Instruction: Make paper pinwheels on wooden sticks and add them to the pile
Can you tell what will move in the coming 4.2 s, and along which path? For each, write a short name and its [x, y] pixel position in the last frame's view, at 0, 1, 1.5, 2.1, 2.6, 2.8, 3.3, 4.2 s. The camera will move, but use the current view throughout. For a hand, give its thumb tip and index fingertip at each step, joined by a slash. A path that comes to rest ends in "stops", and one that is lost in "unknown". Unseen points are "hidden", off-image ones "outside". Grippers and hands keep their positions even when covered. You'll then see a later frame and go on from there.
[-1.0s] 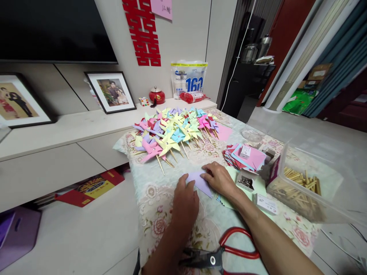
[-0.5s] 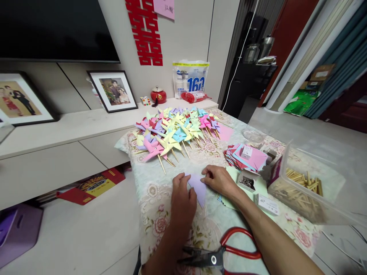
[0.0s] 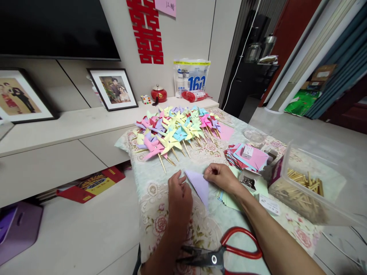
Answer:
purple paper sheet: [200, 186] [199, 180] [199, 179] [200, 171] [196, 173] [196, 172] [200, 178] [201, 180]
left hand: [186, 184]/[181, 172] [198, 183]/[196, 178] [198, 184]/[197, 185] [197, 183]/[195, 179] [195, 182]/[192, 182] [195, 183]/[193, 183] [197, 184]/[192, 182] [196, 183]/[194, 187]
right hand: [204, 177]/[206, 178] [199, 179]/[197, 169] [199, 178]/[198, 173] [200, 175]/[201, 176] [197, 180]/[201, 182] [198, 179]/[199, 179] [198, 178]/[201, 169] [199, 181]/[196, 163]

